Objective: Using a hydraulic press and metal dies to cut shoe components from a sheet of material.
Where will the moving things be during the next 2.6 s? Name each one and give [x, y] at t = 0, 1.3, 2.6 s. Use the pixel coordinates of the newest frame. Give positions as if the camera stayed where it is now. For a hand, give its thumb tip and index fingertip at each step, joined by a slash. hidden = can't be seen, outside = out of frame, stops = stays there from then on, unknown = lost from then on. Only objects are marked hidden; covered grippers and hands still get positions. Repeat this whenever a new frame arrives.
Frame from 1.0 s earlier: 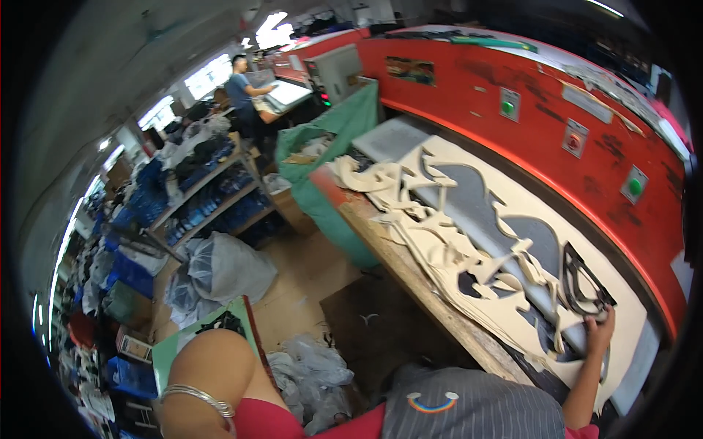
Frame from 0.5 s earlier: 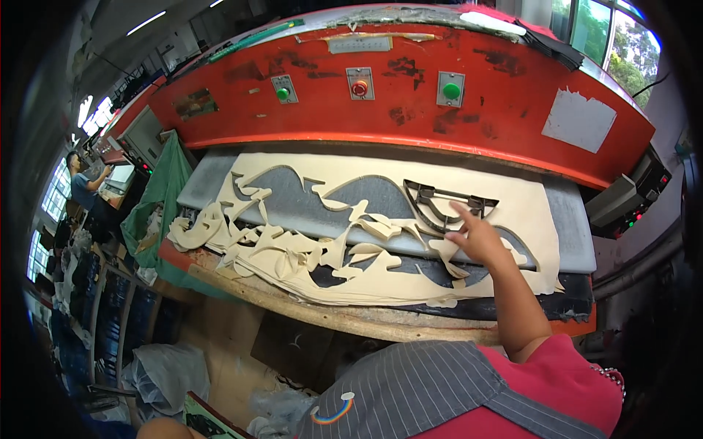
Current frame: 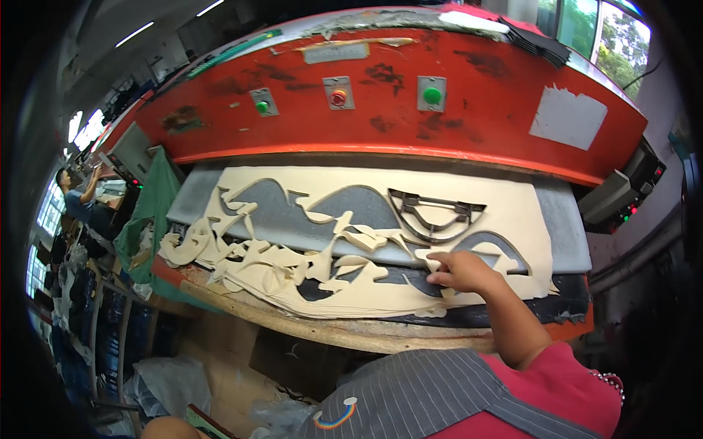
right hand: [431, 279]/[433, 254] [454, 247]/[473, 217] [397, 296]/[399, 269]

